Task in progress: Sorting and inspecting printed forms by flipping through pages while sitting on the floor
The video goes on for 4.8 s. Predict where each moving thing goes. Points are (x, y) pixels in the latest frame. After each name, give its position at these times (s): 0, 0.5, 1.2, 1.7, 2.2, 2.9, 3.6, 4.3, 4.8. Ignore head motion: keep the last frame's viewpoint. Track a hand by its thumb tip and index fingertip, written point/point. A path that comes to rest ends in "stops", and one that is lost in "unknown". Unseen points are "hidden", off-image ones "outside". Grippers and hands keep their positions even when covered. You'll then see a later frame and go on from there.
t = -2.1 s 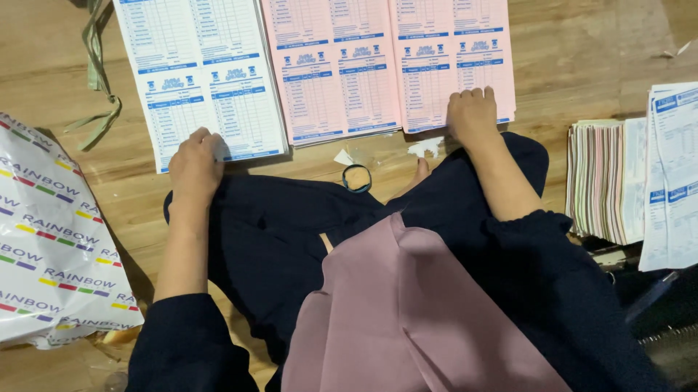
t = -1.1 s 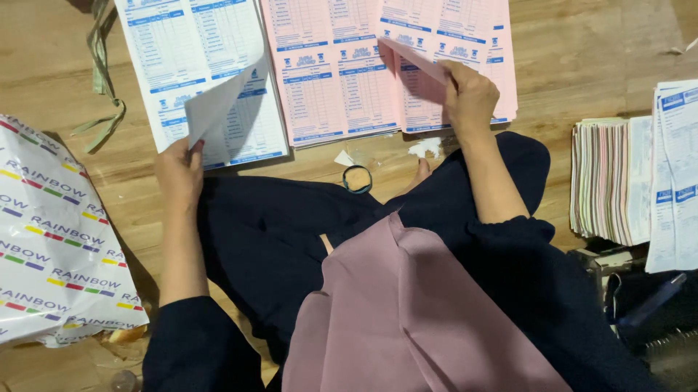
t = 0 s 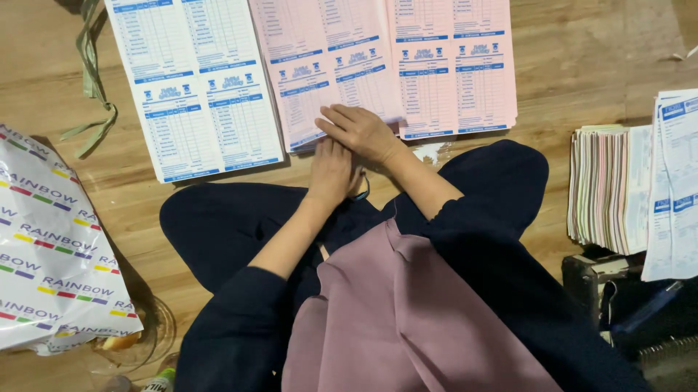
white printed form sheet: (196, 85) (196, 85) (195, 86) (186, 85) (334, 73) hidden hidden hidden hidden
pink printed form sheet: (454, 68) (454, 68) (452, 67) (450, 73) (453, 65) (322, 67) (326, 73) (326, 73) hidden
white printed form sheet: hidden hidden hidden (196, 90) (196, 90) (196, 90) (194, 81) (190, 74) (320, 68)
pink printed form sheet: hidden hidden hidden hidden hidden (452, 70) (452, 70) (450, 66) (452, 50)
left hand: (357, 167)/(347, 150) (223, 180)/(206, 119) (208, 173)/(206, 167) (188, 155)/(170, 159) (331, 131)/(351, 115) (340, 175)/(341, 157) (217, 170)/(217, 156) (178, 143)/(175, 137) (317, 121)/(338, 100)
right hand: (327, 128)/(318, 121) (380, 147)/(375, 92) (448, 133)/(451, 128) (450, 132)/(463, 129) (470, 103)/(473, 97) (322, 115)/(306, 105) (428, 144)/(435, 102) (445, 127)/(448, 124) (473, 85)/(472, 79)

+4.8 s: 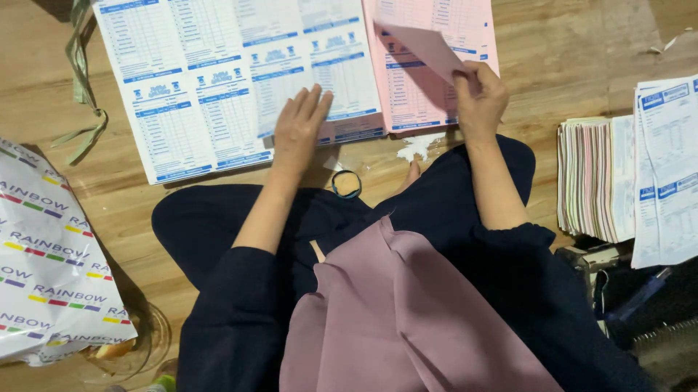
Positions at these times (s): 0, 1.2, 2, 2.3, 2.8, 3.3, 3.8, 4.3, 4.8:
pink printed form sheet: (436, 41) (316, 71) (316, 72) (316, 72) (316, 72) (316, 72) (316, 72) hidden hidden
white printed form sheet: (181, 87) (181, 87) (183, 85) (181, 85) (184, 80) (179, 63) (302, 59) (321, 73) (318, 73)
pink printed form sheet: (420, 100) (420, 100) (437, 63) (438, 66) (447, 65) (452, 65) (450, 54) stops
left hand: (307, 117)/(327, 95) (222, 178)/(212, 135) (218, 166)/(212, 164) (218, 165)/(211, 163) (213, 163)/(207, 161) (183, 139)/(178, 137) (320, 101)/(334, 95) (336, 127)/(345, 118) (337, 132)/(342, 122)
right hand: (458, 75)/(457, 68) (320, 137)/(302, 119) (440, 112)/(441, 116) (452, 111)/(449, 113) (451, 114)/(458, 107) (463, 124)/(462, 117) (471, 96)/(485, 102) (466, 103)/(477, 101) (461, 91)/(458, 86)

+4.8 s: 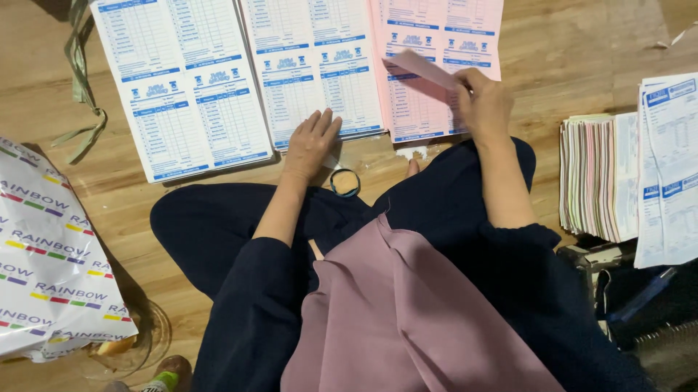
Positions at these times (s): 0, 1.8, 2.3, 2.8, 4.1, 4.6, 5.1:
pink printed form sheet: (438, 46) (293, 34) (293, 36) (295, 39) (309, 65) stops
left hand: (334, 129)/(339, 120) (311, 147)/(306, 82) (314, 148)/(302, 81) (313, 151)/(298, 82) (290, 172)/(279, 114) (294, 160)/(283, 115) (293, 153)/(280, 117)
right hand: (457, 87)/(454, 82) outside unknown

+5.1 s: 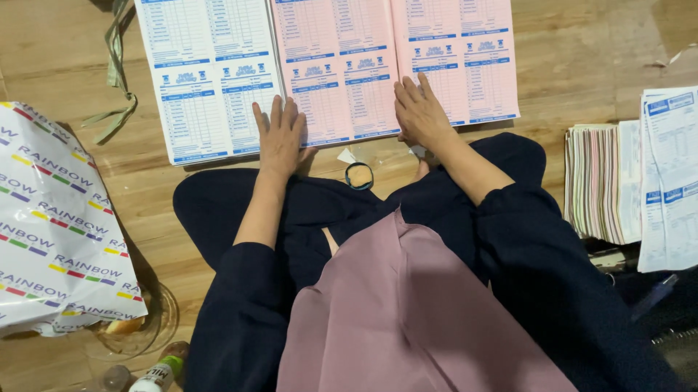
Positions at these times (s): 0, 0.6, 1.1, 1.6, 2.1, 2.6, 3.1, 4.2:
white printed form sheet: (212, 76) (212, 76) (212, 76) (212, 76) (213, 73) (209, 48) (339, 43) hidden
pink printed form sheet: (456, 63) (456, 63) (456, 63) (456, 63) (456, 54) (456, 49) (464, 16) (337, 63)
left hand: (314, 150)/(304, 115) (337, 163)/(325, 125) (352, 188)/(351, 164) (246, 163)/(231, 115) (232, 150)/(224, 147) (199, 115)/(197, 106) (352, 115)/(368, 102) (245, 161)/(230, 112)
right hand: (402, 141)/(398, 99) (383, 160)/(377, 112) (373, 187)/(361, 159) (465, 130)/(472, 82) (480, 107)/(485, 100) (480, 94)/(481, 82) (503, 65)/(496, 44) (350, 138)/(337, 113)

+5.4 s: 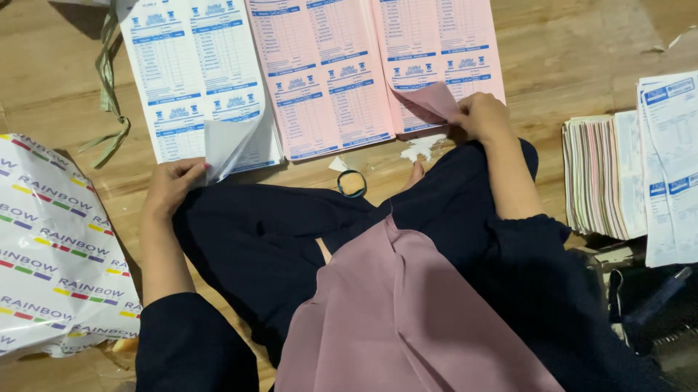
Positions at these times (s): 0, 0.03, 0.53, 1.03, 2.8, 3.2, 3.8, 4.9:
white printed form sheet: (199, 87) (197, 86) (159, 45) (329, 76) hidden hidden hidden hidden
pink printed form sheet: (438, 61) (438, 61) (441, 55) (441, 26) (321, 61) (320, 65) (325, 75) hidden
white printed form sheet: hidden hidden (210, 96) (210, 96) (210, 96) (210, 96) (203, 91) (321, 83)
pink printed form sheet: hidden hidden hidden (444, 27) (444, 27) (444, 27) (439, 56) (436, 47)
left hand: (208, 165)/(207, 163) (208, 167)/(206, 164) (172, 110)/(181, 110) (351, 139)/(365, 129) (317, 146)/(298, 96) (318, 153)/(296, 92) (231, 175)/(229, 162) (333, 133)/(347, 121)
right hand: (449, 120)/(459, 116) (449, 120)/(459, 116) (464, 90)/(479, 103) (473, 78)/(456, 56) outside unknown

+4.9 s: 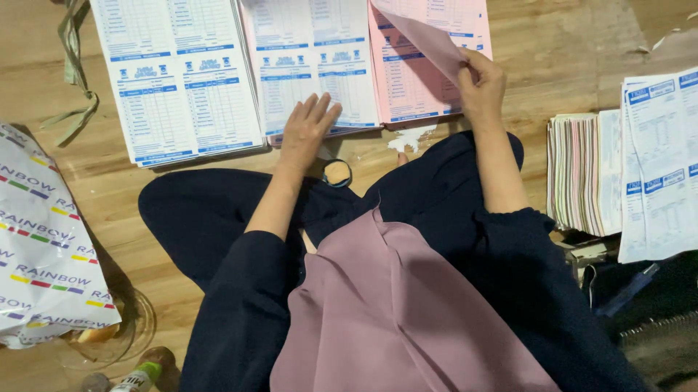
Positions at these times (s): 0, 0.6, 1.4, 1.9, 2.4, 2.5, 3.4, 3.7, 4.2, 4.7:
pink printed form sheet: (431, 33) (312, 63) (313, 68) (313, 68) (313, 68) (313, 68) hidden hidden hidden hidden
white printed form sheet: (177, 76) (177, 76) (176, 75) (175, 72) (176, 76) (178, 75) (311, 60) (277, 115) hidden hidden
pink printed form sheet: (414, 89) (414, 89) (414, 89) (425, 53) (431, 52) (431, 51) (415, 11) (321, 39) (308, 62) (309, 62)
left hand: (321, 119)/(337, 106) (320, 167)/(316, 161) (206, 156)/(207, 142) (191, 147)/(183, 142) (185, 154)/(173, 152) (177, 150)/(171, 151) (320, 127)/(345, 103) (346, 145)/(342, 119) (233, 173)/(213, 109) (202, 149)/(198, 145)
right hand: (464, 69)/(451, 52) (307, 107)/(293, 101) (406, 111)/(410, 71) (442, 104)/(444, 103) (432, 108)/(442, 105) (434, 103)/(442, 99) (418, 55)/(401, 41) (311, 95)/(303, 89) (314, 136)/(296, 117) (435, 100)/(439, 94)

